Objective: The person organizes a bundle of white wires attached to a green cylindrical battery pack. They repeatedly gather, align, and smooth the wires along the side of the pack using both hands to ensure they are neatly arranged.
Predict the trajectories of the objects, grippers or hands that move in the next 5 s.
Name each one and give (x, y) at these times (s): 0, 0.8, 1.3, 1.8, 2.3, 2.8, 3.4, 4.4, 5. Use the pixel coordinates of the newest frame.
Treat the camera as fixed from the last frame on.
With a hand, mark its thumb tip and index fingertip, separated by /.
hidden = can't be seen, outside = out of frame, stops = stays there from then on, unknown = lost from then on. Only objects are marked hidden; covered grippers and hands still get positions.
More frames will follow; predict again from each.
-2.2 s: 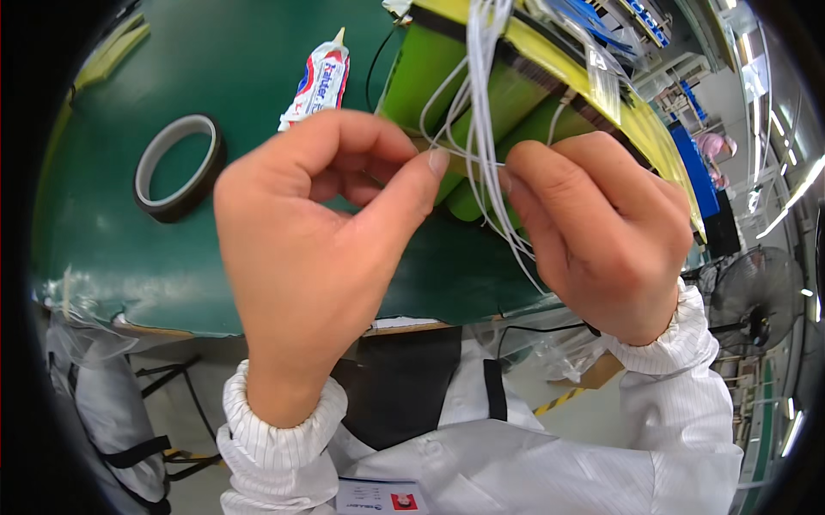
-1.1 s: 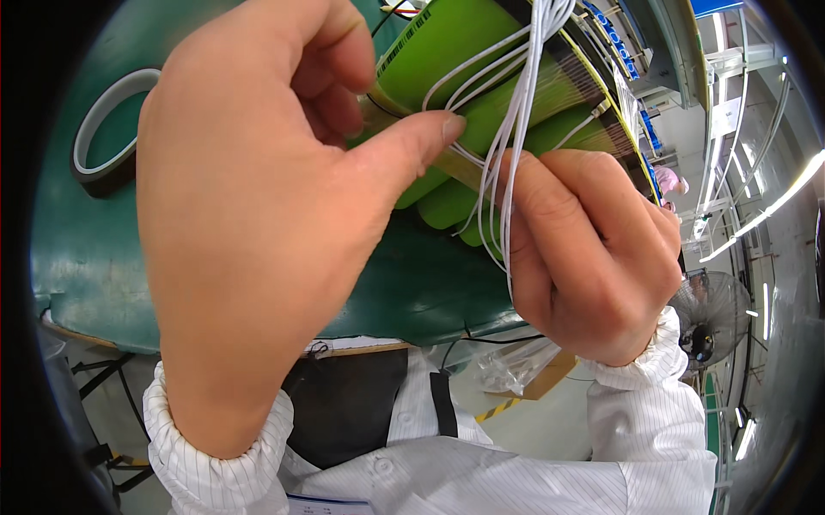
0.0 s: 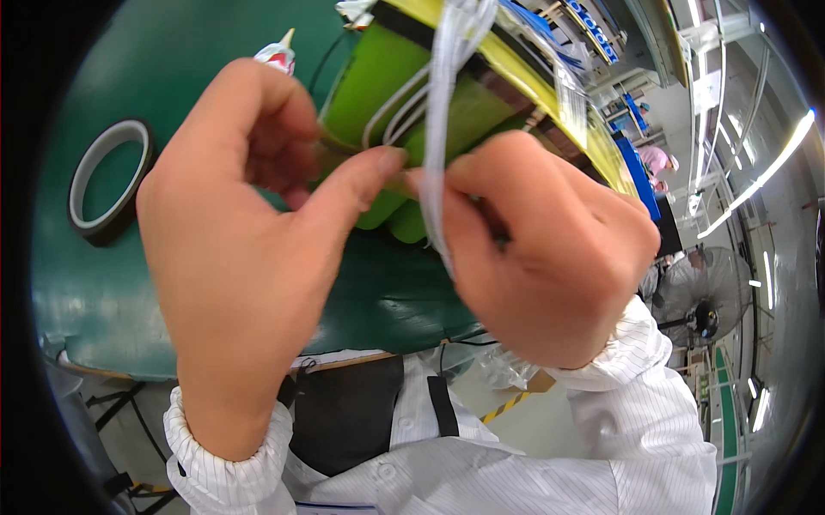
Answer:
bundle of white wires: (434, 148) (398, 165) (339, 192) (336, 154) (424, 171) (364, 165) (398, 168) (342, 174) (356, 163)
left hand: (372, 158)/(309, 136) (370, 168)/(292, 136) (345, 164)/(253, 105) (207, 279)/(211, 207) (180, 243)/(174, 213) (258, 201)/(272, 174) (366, 176)/(345, 175) (351, 181)/(326, 179) (346, 171)/(313, 177)
right hand: (451, 184)/(472, 196) (477, 220)/(516, 237) (514, 322)/(541, 322) (549, 291)/(549, 267) (562, 288)/(580, 285) (556, 318)/(578, 297) (549, 313)/(564, 286) (536, 272)/(553, 265) (532, 269)/(553, 263)

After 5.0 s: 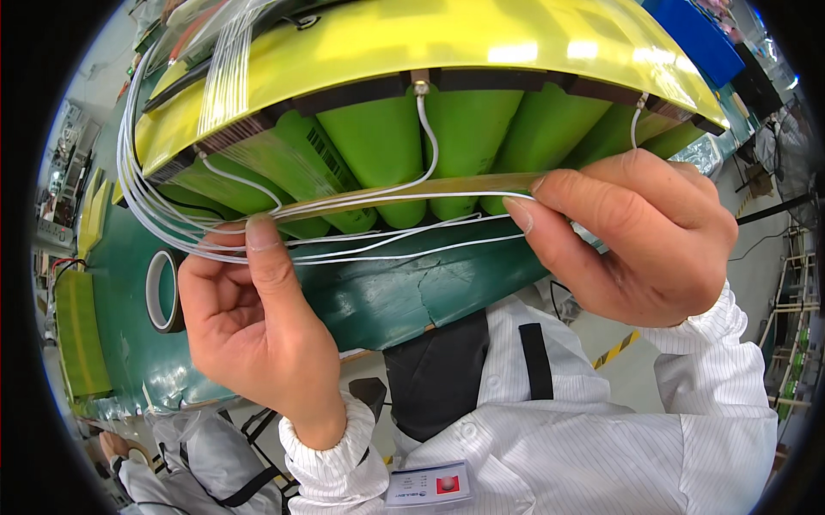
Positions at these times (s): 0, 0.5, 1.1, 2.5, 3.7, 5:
left hand: (259, 221)/(250, 234) (256, 216)/(250, 234) (249, 218)/(249, 237) (235, 221)/(241, 237) (231, 219)/(237, 235) (254, 207)/(255, 240)
right hand: (546, 200)/(556, 190) (548, 196)/(553, 185) (537, 199)/(552, 198) (549, 207)/(571, 195) (557, 193)/(578, 184) (526, 194)/(594, 228)

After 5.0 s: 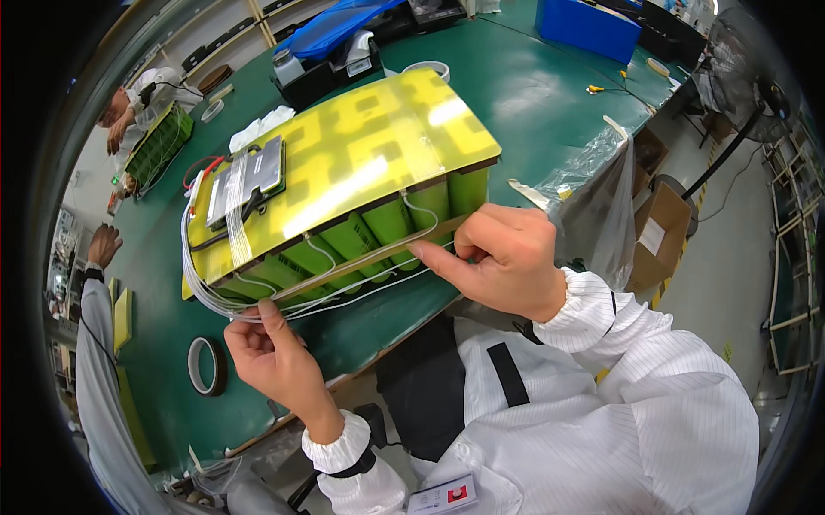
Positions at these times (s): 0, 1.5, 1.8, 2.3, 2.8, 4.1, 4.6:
bundle of white wires: (240, 313) (262, 304) (263, 310) (261, 316) (254, 313) (230, 318) (228, 321)
left hand: (261, 298)/(266, 319) (279, 292)/(275, 303) (278, 294)/(272, 300) (259, 329)/(261, 313) (270, 301)/(268, 302) (262, 307)/(255, 309) (264, 312)/(258, 311)
right hand: (420, 251)/(474, 256) (315, 283)/(332, 287) (321, 294)/(328, 292) (313, 285)/(331, 291) (318, 293)/(341, 302) (326, 315)/(329, 311) (337, 325)/(330, 315)

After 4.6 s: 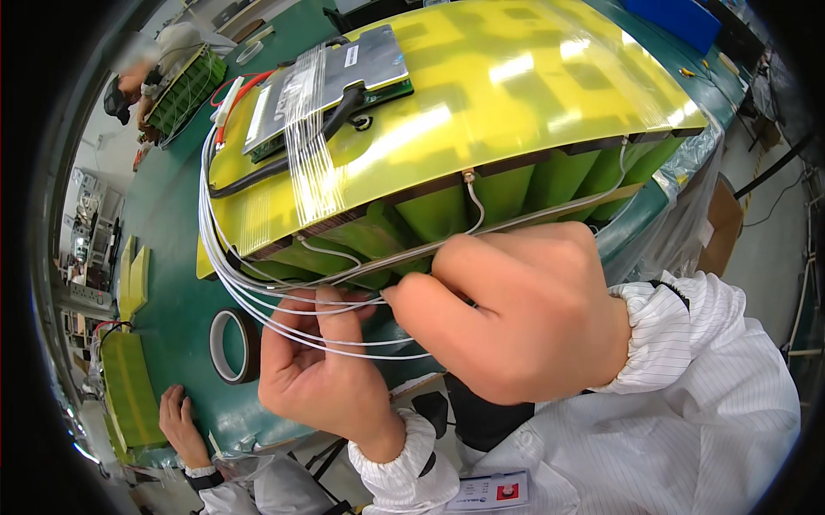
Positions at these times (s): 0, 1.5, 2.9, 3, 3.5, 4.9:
bundle of white wires: (271, 299) (271, 291) (309, 308) (309, 322) (371, 216) (298, 285)
left hand: (321, 282)/(312, 280) (318, 277)/(305, 274) (301, 314)/(293, 306) (312, 315)/(299, 306) (365, 305)/(349, 294) (361, 272)/(366, 265)
right hand: (440, 310)/(438, 296) (405, 275)/(420, 265) (448, 334)/(453, 306) (399, 374)/(406, 348) (439, 256)/(445, 238) (444, 289)/(451, 265)

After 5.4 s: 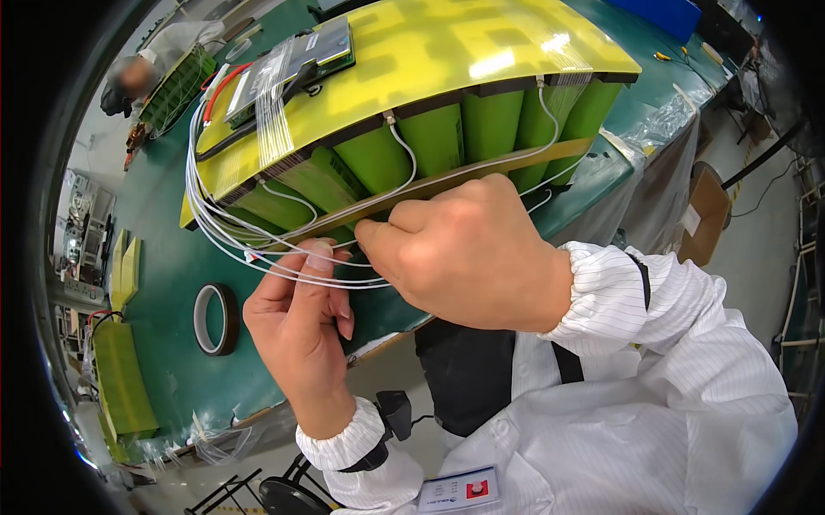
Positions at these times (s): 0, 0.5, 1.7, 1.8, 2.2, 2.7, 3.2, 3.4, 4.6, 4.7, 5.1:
bundle of white wires: (255, 251) (255, 247) (257, 244) (258, 243) (258, 242) (260, 240) (263, 241) (264, 240) (264, 245) (266, 244) (273, 246)
left hand: (317, 253)/(323, 242) (291, 275)/(281, 243) (283, 268)/(279, 238) (286, 270)/(280, 239) (292, 268)/(281, 238) (309, 264)/(296, 238) (307, 249)/(288, 232) (308, 245)/(287, 233) (307, 232)/(256, 271) (309, 229)/(252, 268) (313, 226)/(248, 249)
right hand: (391, 243)/(401, 243) (408, 250)/(395, 225) (406, 268)/(378, 227) (404, 268)/(378, 225) (399, 264)/(376, 226) (395, 269)/(370, 230) (357, 244)/(377, 241) (362, 236)/(377, 241) (372, 225)/(379, 227) (374, 223)/(383, 226) (377, 216)/(393, 223)

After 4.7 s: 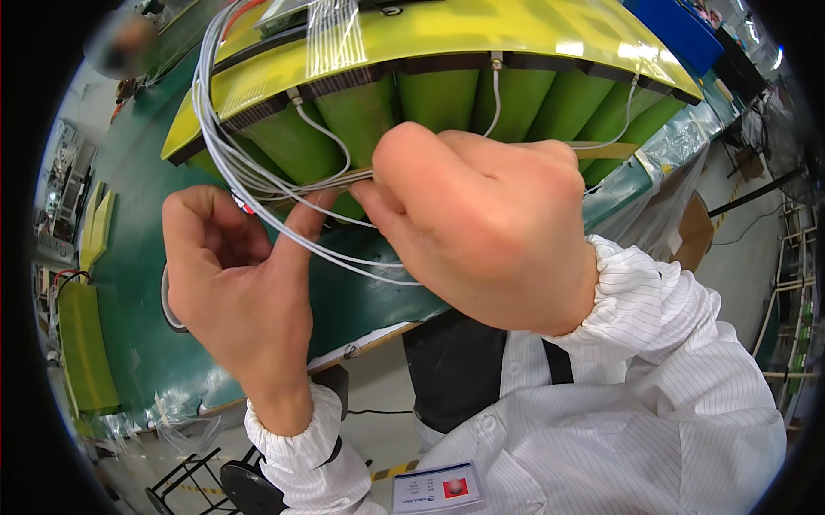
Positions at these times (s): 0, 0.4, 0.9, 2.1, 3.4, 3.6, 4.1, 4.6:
bundle of white wires: (264, 200) (273, 203) (274, 199) (261, 203) (265, 214) (255, 216) (263, 217) (313, 221)
left hand: (317, 189)/(240, 229) (323, 186)/(238, 205) (324, 192)/(236, 195) (310, 204)/(220, 198) (317, 249)/(314, 201) (308, 264)/(303, 214) (298, 277)/(291, 244) (424, 243)/(400, 197)
right hand: (396, 193)/(419, 195) (403, 185)/(432, 194) (394, 185)/(431, 203) (394, 215)/(426, 225) (567, 210)/(575, 205) (533, 218)/(535, 199) (516, 263)/(516, 241) (512, 238)/(509, 217)

